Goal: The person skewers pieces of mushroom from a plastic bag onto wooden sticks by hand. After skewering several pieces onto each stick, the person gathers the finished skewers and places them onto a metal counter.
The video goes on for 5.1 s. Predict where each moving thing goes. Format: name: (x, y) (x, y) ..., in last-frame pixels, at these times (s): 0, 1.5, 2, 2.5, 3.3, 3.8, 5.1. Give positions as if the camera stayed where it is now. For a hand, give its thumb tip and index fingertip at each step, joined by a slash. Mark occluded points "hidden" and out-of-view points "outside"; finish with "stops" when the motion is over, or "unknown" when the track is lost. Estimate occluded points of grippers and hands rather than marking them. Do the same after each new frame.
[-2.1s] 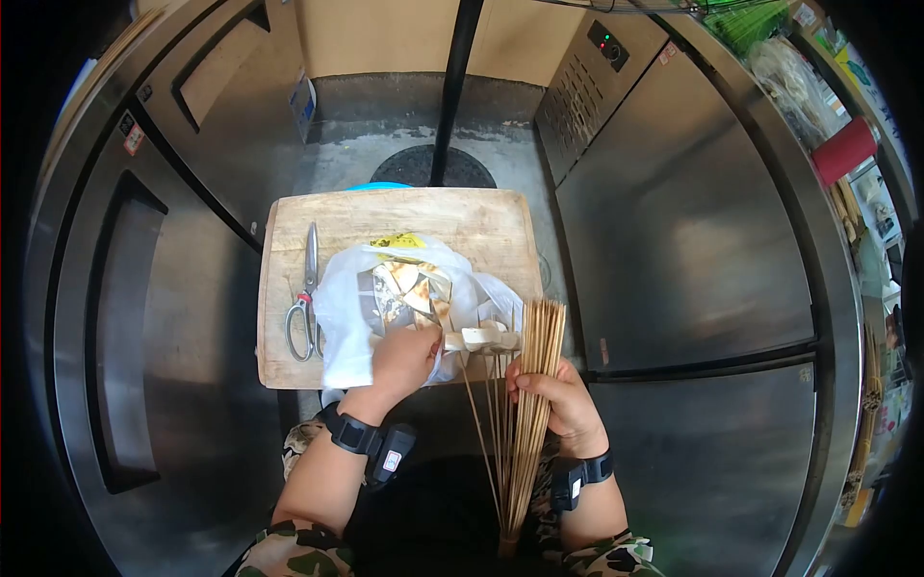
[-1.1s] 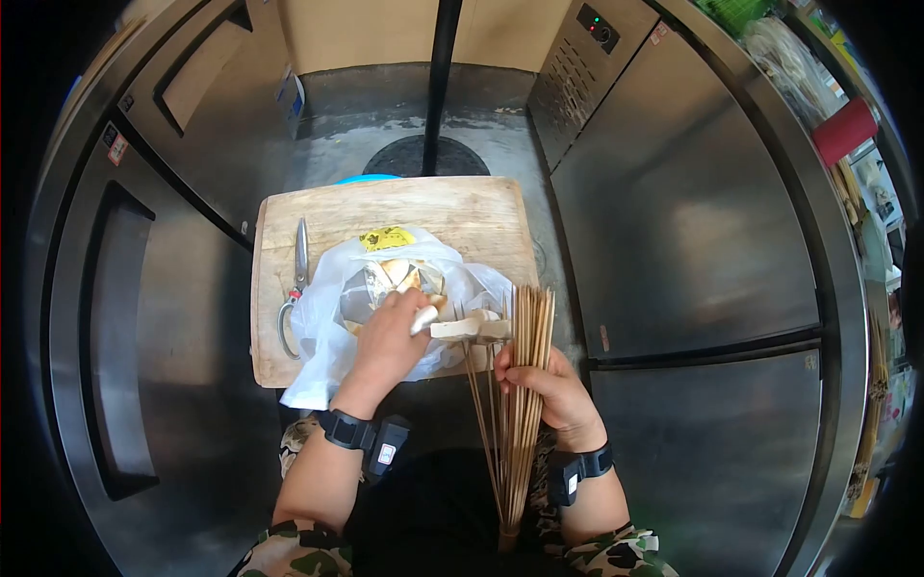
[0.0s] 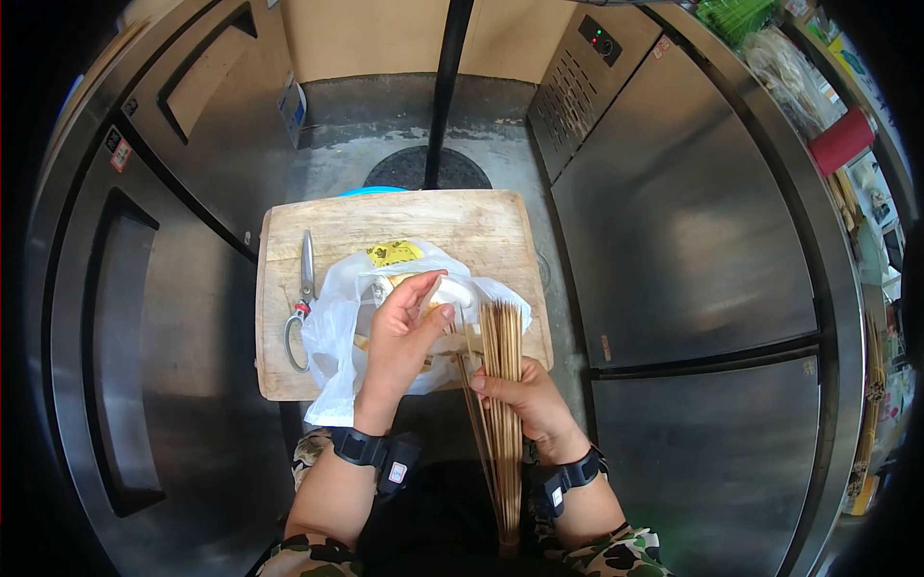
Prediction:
white mushroom piece: (453, 294) (463, 345) (452, 345) hidden hidden hidden hidden
white mushroom piece: hidden hidden (409, 303) (424, 295) (433, 308) (450, 326) (452, 348)
left hand: (450, 310)/(440, 275) (415, 356)/(409, 332) (405, 308)/(408, 280) (430, 311)/(423, 274) (424, 324)/(431, 300) (437, 347)/(449, 317) (371, 360)/(380, 341)
right hand: (476, 382)/(476, 376) (501, 379)/(495, 367) (483, 380)/(481, 366) (457, 385)/(457, 375) (457, 386)/(457, 376) (464, 389)/(465, 378) (493, 384)/(481, 378)

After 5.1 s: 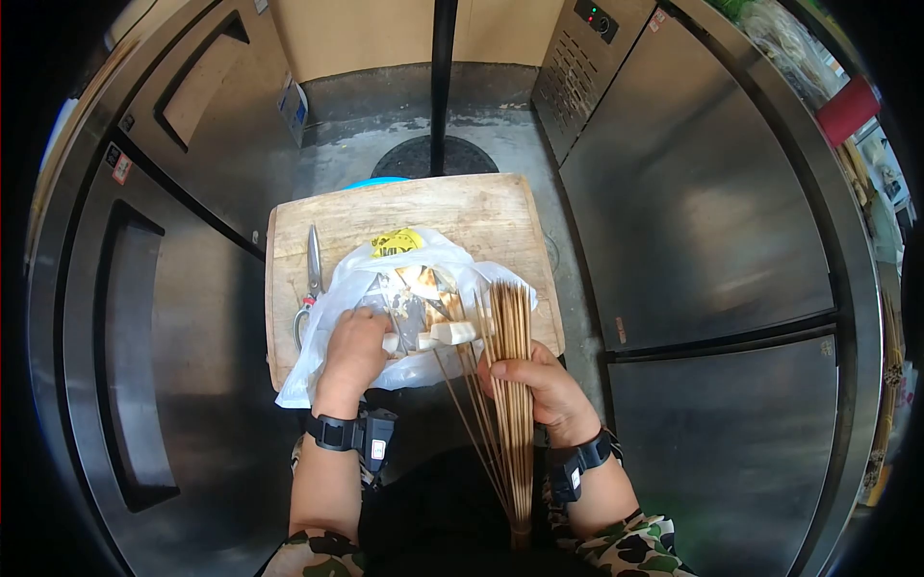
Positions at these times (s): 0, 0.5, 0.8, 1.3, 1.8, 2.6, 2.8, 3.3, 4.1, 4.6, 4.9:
bundle of wooden skewers: (514, 401) (495, 397) (486, 395) (487, 394) (497, 395) (517, 402) (515, 404) (510, 402) (493, 394) (490, 402) (473, 400)
white mushroom piece: (390, 343) (412, 274) (429, 283) (427, 283) (448, 312) (469, 334) (466, 335) (463, 334) hidden hidden hidden
white mushroom piece: hidden hidden hidden hidden hidden hidden hidden (395, 319) (426, 292) (393, 290) (414, 295)
left hand: (379, 350)/(387, 331) (415, 290)/(411, 261) (427, 301)/(424, 266) (426, 301)/(424, 269) (437, 328)/(450, 303) (403, 375)/(401, 353) (404, 382)/(400, 359) (396, 328)/(383, 314) (430, 305)/(430, 273) (400, 310)/(388, 289) (417, 319)/(408, 295)
right hand: (496, 368)/(485, 363) (467, 366)/(464, 359) (459, 364)/(459, 357) (460, 364)/(458, 360) (468, 368)/(467, 362) (496, 364)/(492, 359) (491, 363)/(489, 359) (485, 362)/(484, 356) (470, 360)/(468, 349) (466, 373)/(459, 371) (441, 369)/(440, 366)

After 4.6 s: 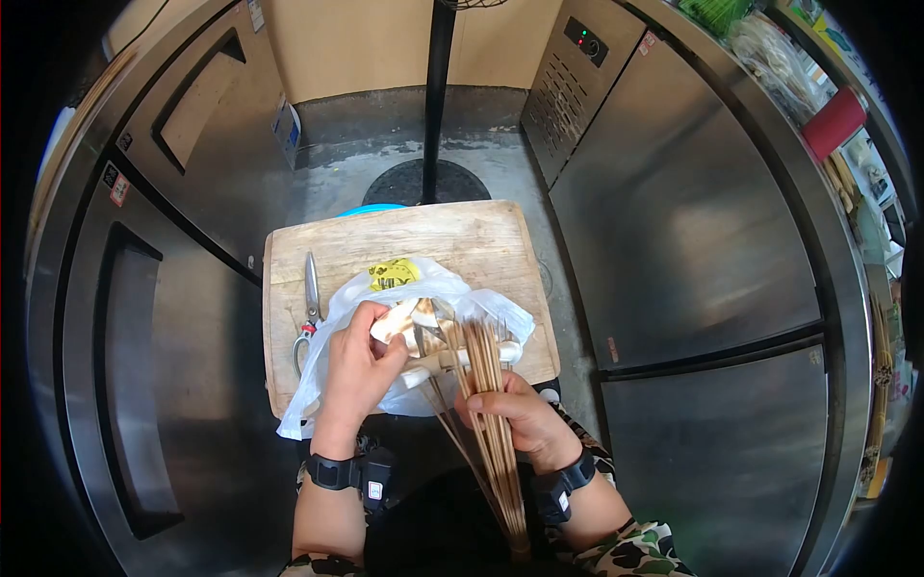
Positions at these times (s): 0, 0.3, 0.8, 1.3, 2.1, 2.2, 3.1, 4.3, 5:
white mushroom piece: (394, 320) (415, 325) (404, 305) (409, 311) (388, 307) (414, 315) (424, 316) (451, 352) (456, 366)
left hand: (402, 340)/(389, 319) (418, 348)/(409, 325) (411, 322)/(401, 293) (414, 330)/(404, 296) (395, 318)/(387, 297) (415, 326)/(401, 305) (422, 330)/(421, 303) (455, 363)/(454, 337) (461, 375)/(455, 354)
right hand: (469, 401)/(462, 398) (444, 397)/(443, 394) (448, 400)/(445, 396) (450, 402)/(448, 398) (458, 393)/(457, 390) (461, 394)/(460, 391) (455, 394)/(455, 393) (471, 393)/(477, 378) (486, 393)/(488, 378)

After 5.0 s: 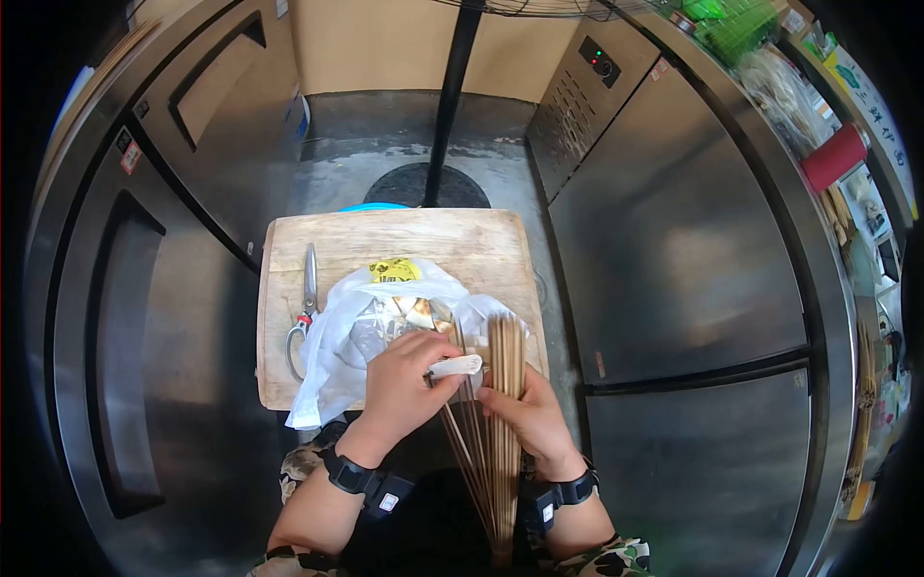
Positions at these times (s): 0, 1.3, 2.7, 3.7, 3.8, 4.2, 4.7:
bundle of wooden skewers: (504, 427) (508, 433) (481, 429) (480, 428) (479, 428) (485, 431) (502, 435)
white mushroom piece: (455, 366) (446, 364) (430, 364) (431, 363) (431, 363) hidden hidden
white mushroom piece: hidden hidden (399, 332) (429, 316) (429, 320) (442, 344) (469, 365)
left hand: (458, 376)/(455, 355) (407, 381)/(396, 370) (391, 335)/(388, 318) (420, 331)/(424, 299) (421, 337)/(426, 305) (426, 358)/(438, 332) (404, 335)/(408, 308)
right hand: (482, 394)/(485, 380) (493, 396)/(489, 394) (454, 394)/(454, 385) (449, 400)/(452, 390) (450, 400)/(453, 391) (454, 406)/(459, 395) (480, 399)/(482, 391)

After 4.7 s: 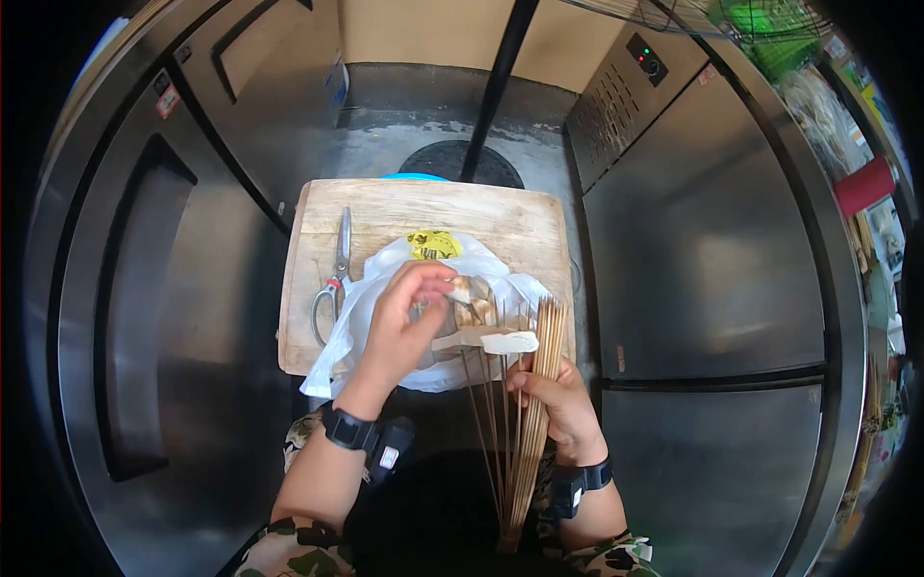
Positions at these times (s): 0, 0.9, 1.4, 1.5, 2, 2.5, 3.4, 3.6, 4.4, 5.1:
bundle of wooden skewers: (534, 415) (567, 429) (567, 430) (572, 432) (530, 421) (536, 423) (493, 412) (482, 414) (507, 404) (513, 404)
white mushroom piece: (508, 342) (569, 347) (559, 360) (570, 364) (495, 349) (496, 349) hidden hidden hidden hidden
white mushroom piece: hidden hidden hidden hidden (468, 263) (458, 288) (408, 256) (422, 255) (465, 277) (474, 292)
left hand: (447, 306)/(454, 277) (473, 332)/(471, 318) (460, 328)/(455, 319) (461, 327)/(454, 320) (452, 260)/(463, 248) (466, 297)/(453, 281) (398, 255)/(411, 240) (407, 255)/(420, 242) (461, 290)/(462, 264) (470, 306)/(473, 282)
right hand: (516, 377)/(519, 369) (568, 383)/(569, 373) (573, 398)/(563, 381) (589, 399)/(573, 383) (516, 385)/(514, 372) (521, 389)/(519, 378) (469, 382)/(466, 365) (458, 384)/(461, 362) (482, 376)/(487, 356) (490, 377)/(494, 350)

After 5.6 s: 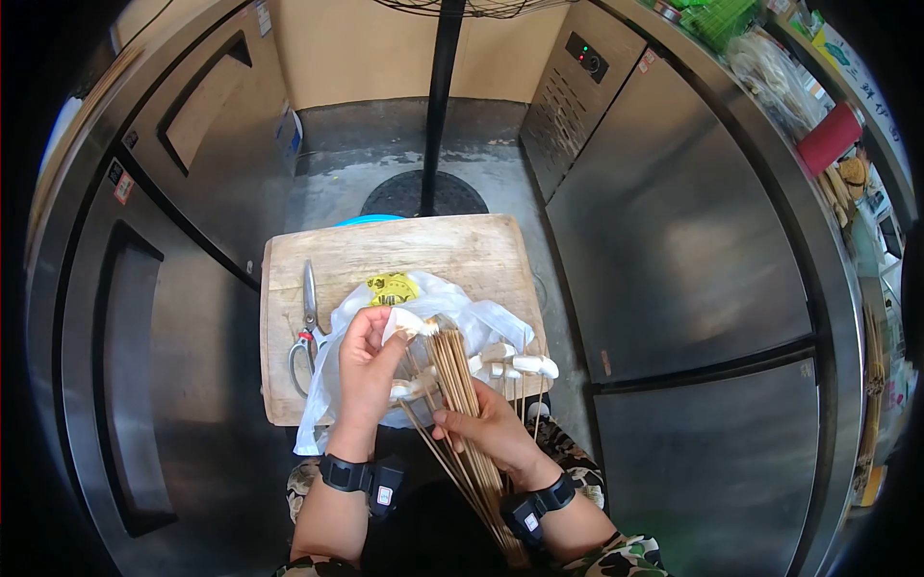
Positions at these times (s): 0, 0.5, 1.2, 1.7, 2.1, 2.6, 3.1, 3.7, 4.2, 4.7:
bundle of wooden skewers: (466, 436) (476, 435) (492, 433) (538, 455) (563, 451) (572, 446) (582, 448) (550, 445) (487, 445) (479, 439)
white mushroom piece: (409, 325) (412, 331) (445, 376) (472, 391) hidden hidden hidden hidden hidden hidden
white mushroom piece: hidden hidden hidden hidden hidden hidden hidden (434, 339) (417, 323) (406, 317)
left hand: (404, 333)/(399, 316) (414, 343)/(411, 317) (445, 383)/(453, 362) (424, 340)/(431, 340) (454, 380)/(455, 365) (459, 361)/(461, 342) (462, 359)/(459, 341) (432, 355)/(432, 332) (409, 333)/(422, 306) (406, 329)/(400, 301)
right hand: (437, 417)/(437, 390) (445, 413)/(446, 384) (462, 409)/(464, 380) (529, 426)/(528, 417) (573, 405)/(563, 397) (582, 396)/(572, 390) (602, 398)/(589, 395) (535, 406)/(536, 399) (460, 414)/(459, 401) (450, 415)/(450, 402)

